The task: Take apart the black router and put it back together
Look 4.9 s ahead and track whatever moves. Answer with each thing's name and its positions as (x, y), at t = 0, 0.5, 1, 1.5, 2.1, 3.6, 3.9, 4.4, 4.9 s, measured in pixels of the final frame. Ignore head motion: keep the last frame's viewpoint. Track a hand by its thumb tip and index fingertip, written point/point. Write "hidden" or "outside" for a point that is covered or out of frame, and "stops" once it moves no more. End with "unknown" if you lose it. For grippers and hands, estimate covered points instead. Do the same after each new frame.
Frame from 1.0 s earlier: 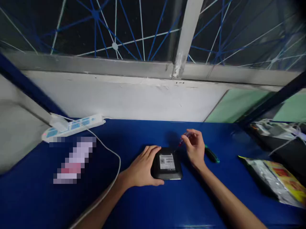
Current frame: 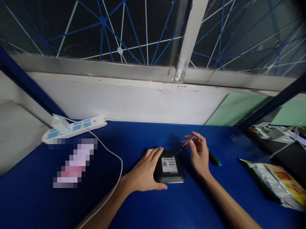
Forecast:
small screwdriver with clear and red handle: (187, 143) (186, 145) (186, 145) (187, 145) (185, 147) (187, 154) stops
left hand: (165, 191)/(164, 148) (165, 190)/(166, 153) (165, 191)/(166, 153) (166, 191)/(166, 152) (166, 191)/(167, 152) (165, 181)/(163, 150) stops
right hand: (191, 140)/(192, 133) (187, 141)/(192, 135) (191, 141)/(192, 135) (192, 141)/(193, 133) (190, 142)/(192, 135) (190, 143)/(191, 136) (188, 145)/(189, 138) (188, 147)/(189, 141) (193, 146)/(190, 138)

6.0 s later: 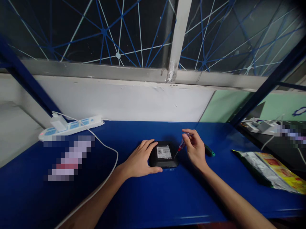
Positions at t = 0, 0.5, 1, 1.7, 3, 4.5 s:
small screwdriver with clear and red handle: (182, 145) (182, 144) (181, 145) (181, 146) (171, 140) (164, 145)
right hand: (183, 135)/(182, 131) (185, 134)/(184, 132) (187, 135)/(183, 132) (188, 135)/(183, 131) (174, 131)/(176, 123) (169, 134)/(169, 133)

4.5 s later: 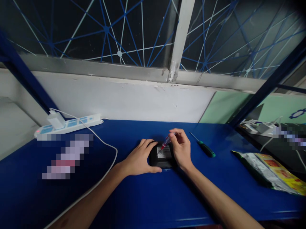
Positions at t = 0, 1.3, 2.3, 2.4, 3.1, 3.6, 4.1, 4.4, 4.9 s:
small screwdriver with clear and red handle: (165, 144) (164, 143) (164, 143) (164, 142) (164, 142) (183, 145) (182, 142) stops
screwdriver with green and black handle: (206, 148) (206, 148) (206, 148) (206, 148) (206, 148) (206, 148) (204, 149) (204, 150) (209, 130)
right hand: (170, 133)/(170, 132) (168, 136)/(169, 131) (171, 137)/(169, 128) (170, 137)/(169, 129) (167, 137)/(170, 128) (180, 133)/(181, 127) (190, 133)/(192, 132) (203, 149)/(208, 145) (215, 126)/(218, 124)

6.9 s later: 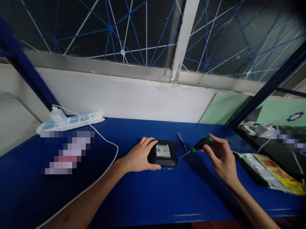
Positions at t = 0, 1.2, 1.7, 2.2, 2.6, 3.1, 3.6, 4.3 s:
screwdriver with green and black handle: (200, 144) (202, 176) (197, 171) (194, 170) (195, 171) (197, 167) (197, 165) (196, 162)
right hand: (204, 148)/(209, 137) (207, 183)/(208, 177) (202, 177)/(198, 167) (198, 175)/(194, 166) (200, 178)/(196, 169) (202, 172)/(195, 164) (204, 171)/(195, 162) (203, 168)/(193, 160)

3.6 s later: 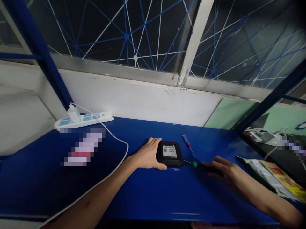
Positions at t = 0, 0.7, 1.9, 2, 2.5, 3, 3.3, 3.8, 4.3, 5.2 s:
black router cover with white label: (170, 152) (170, 152) (170, 152) (170, 152) (170, 153) (170, 153) (170, 153) (170, 152) (178, 143) (176, 145)
black router body with green circuit board: (170, 159) (171, 159) (172, 158) (171, 157) (172, 158) (172, 158) (173, 158) (175, 157) (172, 153) (149, 146)
screwdriver with green and black handle: (203, 167) (203, 164) (207, 151) stops
left hand: (166, 171)/(163, 139) (165, 172)/(165, 141) (169, 171)/(164, 138) (168, 170)/(165, 139) (167, 171)/(165, 140) (167, 172)/(165, 140) (165, 172)/(164, 140) (164, 172)/(162, 135) (161, 168)/(159, 133) (140, 161)/(142, 130)
right hand: (210, 173)/(201, 164) (210, 170)/(199, 162) (195, 138)/(195, 135) (183, 141)/(181, 139) (171, 136)/(176, 145) (172, 150)/(173, 143) (174, 173)/(171, 142) (173, 171)/(172, 138) (180, 157)/(183, 132) (179, 160)/(180, 133)

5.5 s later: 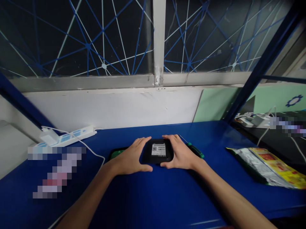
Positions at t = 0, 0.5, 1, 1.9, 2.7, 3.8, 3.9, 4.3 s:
black router cover with white label: (159, 151) (159, 152) (156, 149) (156, 146) (157, 144) (157, 148) (156, 149) (141, 139)
left hand: (152, 170)/(152, 138) (160, 172)/(165, 140) (157, 168)/(161, 134) (160, 162)/(155, 133) (156, 154)/(152, 131) (152, 164)/(156, 132) (151, 164)/(155, 132) (139, 154)/(134, 126)
right hand: (162, 168)/(162, 137) (161, 174)/(160, 137) (161, 170)/(165, 129) (159, 169)/(161, 133) (160, 161)/(164, 131) (163, 167)/(162, 131) (162, 169)/(161, 131) (168, 139)/(169, 129)

